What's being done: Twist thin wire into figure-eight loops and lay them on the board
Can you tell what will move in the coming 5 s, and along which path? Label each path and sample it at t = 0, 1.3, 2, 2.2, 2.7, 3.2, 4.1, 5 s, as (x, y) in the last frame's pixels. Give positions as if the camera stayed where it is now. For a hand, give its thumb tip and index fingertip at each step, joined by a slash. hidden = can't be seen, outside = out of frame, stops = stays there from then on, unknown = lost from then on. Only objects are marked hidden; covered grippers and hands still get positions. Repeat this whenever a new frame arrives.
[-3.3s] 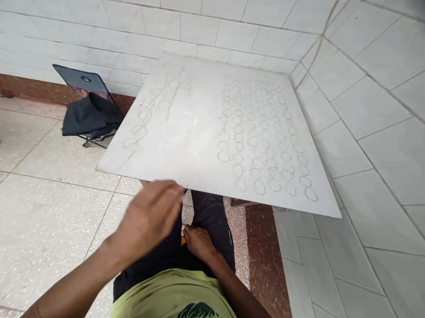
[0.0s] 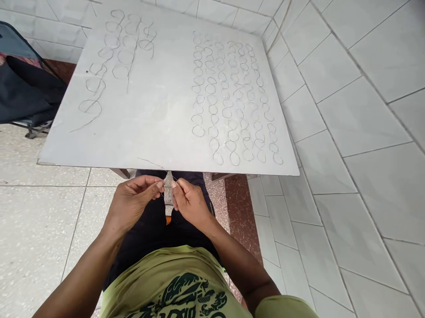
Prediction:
thin wire piece: (166, 178) (165, 195) (167, 198) (169, 201) (168, 202) (163, 212) (167, 225) (170, 232)
left hand: (165, 183)/(164, 183) (165, 195)/(165, 194) (164, 200)/(166, 194) (166, 203)/(168, 197) (166, 201)/(168, 195) (167, 209)/(168, 210) (175, 221)/(174, 223) (175, 234)/(176, 239)
right hand: (172, 184)/(176, 198) (171, 194)/(177, 214) (173, 194)/(176, 213) (174, 196)/(178, 215) (174, 197)/(177, 216) (174, 196)/(166, 204) (173, 207)/(167, 210) (167, 200)/(171, 199)

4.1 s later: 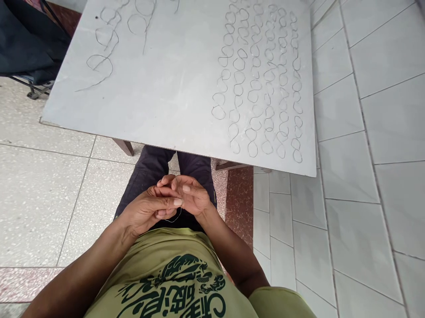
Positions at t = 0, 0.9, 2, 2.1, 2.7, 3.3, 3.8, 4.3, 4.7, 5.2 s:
thin wire piece: (174, 206) (177, 213) (168, 207) (167, 205) (165, 194) (166, 188) (168, 186) (166, 187) (166, 192) (170, 188)
left hand: (183, 202)/(181, 205) (183, 216)/(183, 221) (177, 206)/(173, 214) (175, 204)/(170, 211) (171, 196)/(166, 202) (168, 192)/(166, 197) (168, 190)/(168, 196) (166, 190)/(164, 195) (168, 194)/(165, 199) (174, 190)/(170, 196)
right hand: (183, 188)/(174, 190) (176, 180)/(181, 180) (178, 183)/(167, 172) (178, 180)/(172, 174) (176, 184)/(165, 179) (176, 182)/(169, 176) (179, 178)/(171, 178) (185, 180)/(172, 172) (179, 193)/(170, 192) (179, 190)/(172, 179)

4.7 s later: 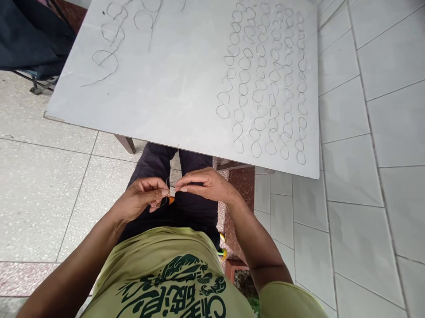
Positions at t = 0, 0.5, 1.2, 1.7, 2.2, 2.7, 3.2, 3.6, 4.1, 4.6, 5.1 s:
thin wire piece: (169, 190) (172, 186) (172, 180) (174, 181) (177, 176) (180, 175) (183, 167) (199, 136) (221, 129) (224, 131) (217, 129)
left hand: (171, 192)/(167, 197) (176, 188)/(172, 194) (172, 181)/(171, 185) (175, 184)/(173, 188) (174, 182)/(173, 173) (174, 179)/(176, 178) (176, 174)/(178, 174) (187, 144)/(189, 149) (212, 133)/(212, 143) (207, 147)/(205, 126) (212, 167)/(228, 140)
right hand: (181, 191)/(173, 191) (182, 189)/(174, 178) (179, 172)/(173, 171) (180, 173)/(173, 171) (187, 168)/(181, 165) (190, 168)/(183, 163) (202, 163)/(193, 157) (185, 181)/(179, 189) (174, 191)/(173, 197) (174, 191)/(173, 196) (170, 197)/(171, 200)

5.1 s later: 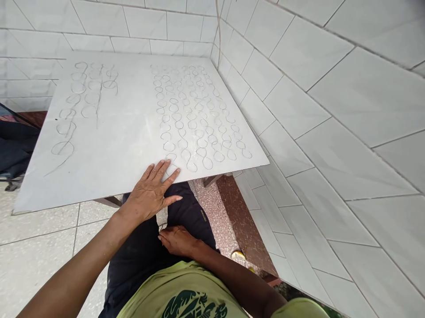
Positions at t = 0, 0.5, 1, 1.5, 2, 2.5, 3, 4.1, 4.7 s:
thin wire piece: (110, 86) (110, 86) (110, 86) (110, 86) (110, 86) (110, 86) (109, 92) (128, 128) (129, 130)
left hand: (179, 196)/(180, 170) (178, 192)/(177, 165) (154, 236)/(157, 223) (122, 244)/(125, 238) (117, 237)/(120, 235) (112, 234)/(116, 232) unknown
right hand: (159, 239)/(163, 242) (159, 239)/(163, 241) (162, 240)/(163, 241) (162, 246)/(165, 247) (156, 230)/(162, 239) (128, 116)/(119, 107) (110, 104)/(112, 99) (134, 122)/(128, 121) (134, 127)/(129, 125)

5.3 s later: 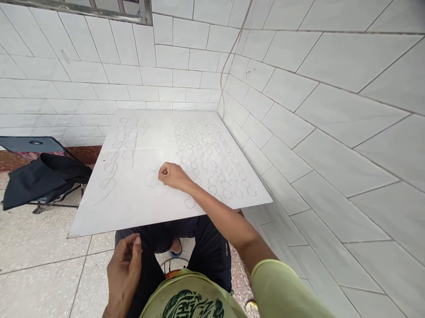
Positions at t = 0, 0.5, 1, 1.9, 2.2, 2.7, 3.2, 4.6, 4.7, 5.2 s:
thin wire piece: (155, 179) (154, 214) (153, 223) (153, 223) (154, 224) (156, 225) (154, 225) (144, 245) (143, 250) (145, 263)
left hand: (139, 240)/(138, 236) (150, 213)/(155, 214) (143, 212)/(147, 213) (145, 213)/(150, 213) (146, 215)/(151, 213) (156, 221)/(156, 217) (154, 220)/(154, 217) (144, 243)/(143, 245) (143, 246)/(142, 247) (146, 264)/(144, 263)
right hand: (161, 176)/(161, 176) (160, 207)/(160, 206) (156, 216)/(159, 214) (157, 217)/(160, 216) (157, 217)/(160, 216) (156, 218)/(159, 219) (155, 220)/(157, 224) (166, 253)/(146, 250) (167, 254)/(148, 254) (167, 259)/(153, 269)

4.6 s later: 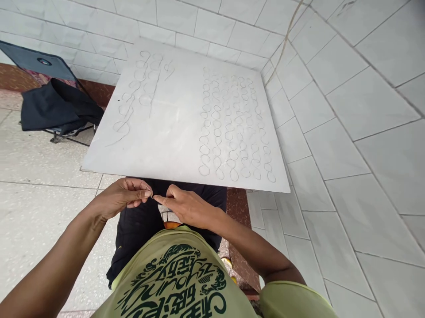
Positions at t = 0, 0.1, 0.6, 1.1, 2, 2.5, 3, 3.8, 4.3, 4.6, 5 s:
thin wire piece: (153, 196) (152, 200) (153, 211) (167, 187) (167, 206) (170, 210) (172, 209) (173, 207) (173, 206) (175, 207) (177, 198)
left hand: (153, 194)/(151, 195) (152, 196)/(150, 197) (152, 212)/(151, 211) (147, 189)/(146, 191) (166, 201)/(163, 203) (169, 204)/(167, 207) (169, 208)/(167, 210) (172, 204)/(169, 207) (172, 209)/(169, 211) (174, 208)/(171, 210) (178, 198)/(175, 199)
right hand: (171, 208)/(153, 201) (173, 209)/(155, 204) (172, 213)/(158, 217) (199, 181)/(192, 179) (189, 186)/(179, 209) (191, 186)/(184, 215) (189, 188)/(192, 215) (190, 186)/(188, 205) (185, 196)/(192, 215) (189, 191)/(186, 209) (183, 195)/(178, 195)

